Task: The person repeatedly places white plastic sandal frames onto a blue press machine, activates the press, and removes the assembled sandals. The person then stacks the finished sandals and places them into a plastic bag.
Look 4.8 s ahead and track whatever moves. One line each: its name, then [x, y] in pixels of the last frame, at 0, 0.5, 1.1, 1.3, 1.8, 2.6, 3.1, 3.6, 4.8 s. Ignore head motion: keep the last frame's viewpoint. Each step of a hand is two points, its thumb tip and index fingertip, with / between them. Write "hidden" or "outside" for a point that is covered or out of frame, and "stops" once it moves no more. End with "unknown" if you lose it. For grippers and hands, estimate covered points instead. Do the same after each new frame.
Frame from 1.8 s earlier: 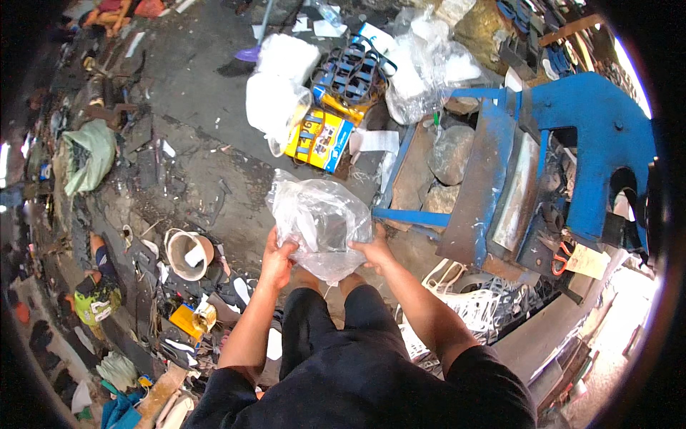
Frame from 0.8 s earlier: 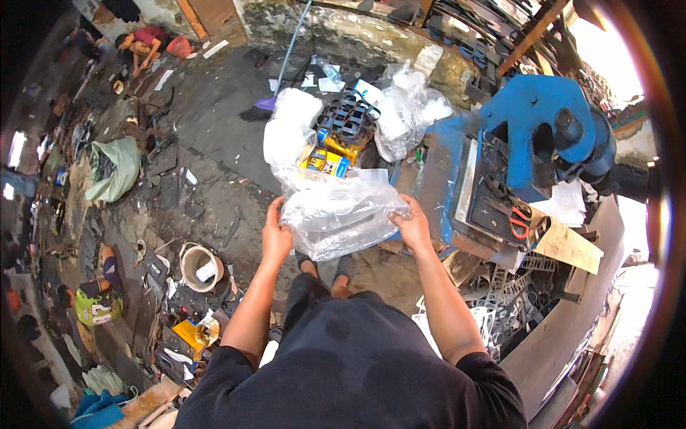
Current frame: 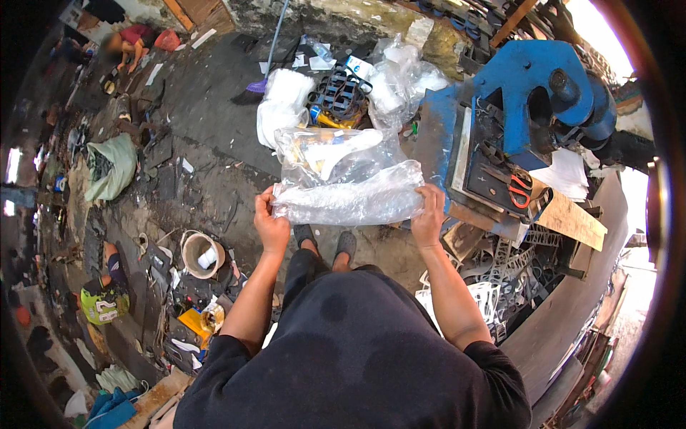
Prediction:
clear plastic bag: [345, 184] [336, 192] [289, 205] [272, 209] [275, 200] [274, 213] stops
clear plastic bag: [390, 102] [390, 102] [390, 102] [390, 102] [390, 102] [390, 102] [390, 102] [383, 90] [397, 25]
plastic bag of white pieces: [424, 77] [424, 77] [424, 77] [424, 77] [424, 77] [424, 77] [427, 82] [395, 71] hidden
left hand: [281, 207]/[276, 198] [280, 204]/[274, 193] [243, 183]/[238, 179] [231, 177]/[231, 175] [241, 160]/[237, 154] [355, 74]/[352, 71] [379, 84]/[375, 84] [385, 70]/[378, 58] [383, 11]/[371, 4]
right hand: [419, 204]/[419, 189] [403, 196]/[402, 178] [327, 173]/[331, 167] [307, 180]/[313, 177] [321, 150]/[329, 149] [396, 96]/[409, 97] [432, 91]/[441, 101] [378, 81]/[376, 76] [416, 29]/[421, 27]

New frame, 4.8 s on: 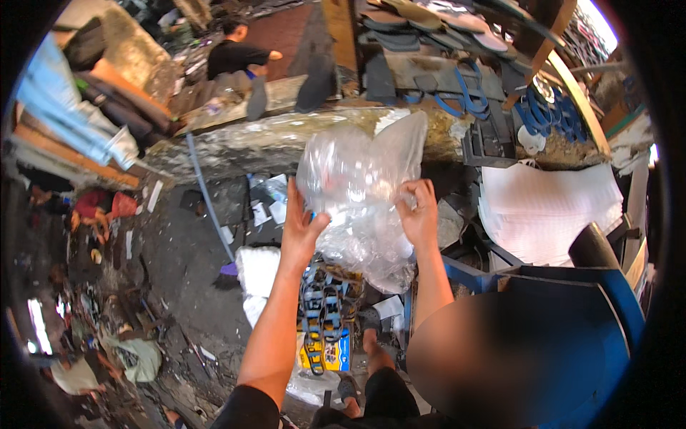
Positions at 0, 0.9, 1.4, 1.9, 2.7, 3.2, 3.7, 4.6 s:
clear plastic bag: [362, 198] outside outside outside outside outside [517, 424] outside
left hand: [326, 214]/[299, 187] outside outside outside outside unknown
right hand: [399, 197]/[406, 190] outside unknown

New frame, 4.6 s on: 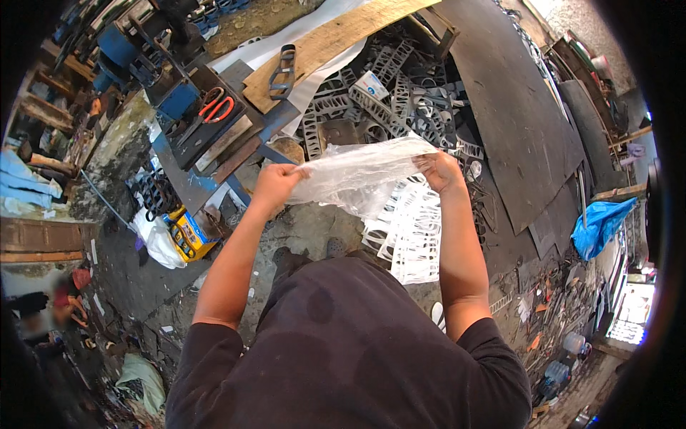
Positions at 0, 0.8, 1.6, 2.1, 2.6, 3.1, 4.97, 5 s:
clear plastic bag: [359, 174] [305, 194] [312, 184] [306, 181] [307, 205] [313, 196] [319, 196] [319, 196]
left hand: [298, 170]/[302, 173] [225, 169]/[240, 167] [247, 184]/[255, 183] [239, 184]/[253, 187] [252, 196]/[260, 198] [266, 216]/[267, 211] [267, 254]/[260, 253] [262, 260]/[254, 259]
right hand: [423, 148]/[418, 145] [379, 168]/[375, 158] [393, 154]/[392, 156] [367, 165]/[372, 162] [367, 167]/[366, 153] [359, 167]/[359, 169] [273, 99]/[298, 73] [271, 92]/[297, 66]

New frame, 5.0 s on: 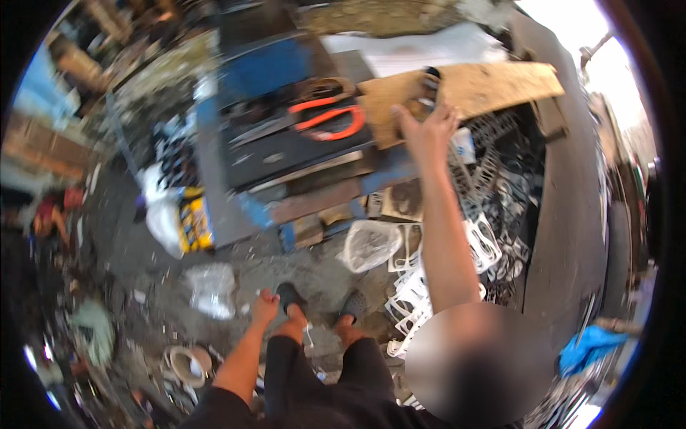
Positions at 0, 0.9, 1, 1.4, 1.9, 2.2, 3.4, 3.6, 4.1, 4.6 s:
blue and black sandal upper: [426, 94] [187, 215] [191, 213] [204, 215] [203, 218] [203, 218] [203, 218] hidden hidden hidden
black strap loop: hidden hidden hidden hidden hidden [173, 149] [409, 88] [391, 89] hidden hidden
long wooden plank: [463, 90] [463, 90] [463, 90] [463, 90] [463, 90] [463, 90] [463, 90] [463, 90] [474, 87] [498, 95]
left hand: [282, 294]/[272, 287] [200, 260]/[197, 258] [197, 248]/[193, 246] [195, 234]/[192, 229] [194, 245]/[188, 241] [184, 246]/[179, 243] [286, 273]/[282, 257] [352, 238]/[351, 215] [420, 124]/[405, 95] [410, 115]/[397, 91]
right hand: [402, 118]/[452, 104] [185, 246]/[186, 222] [193, 241]/[192, 221] [204, 234]/[205, 220] [170, 177]/[174, 165] [171, 175]/[171, 169] [409, 129]/[419, 121] [392, 127]/[402, 116] [491, 99]/[501, 113] [512, 113]/[508, 120]

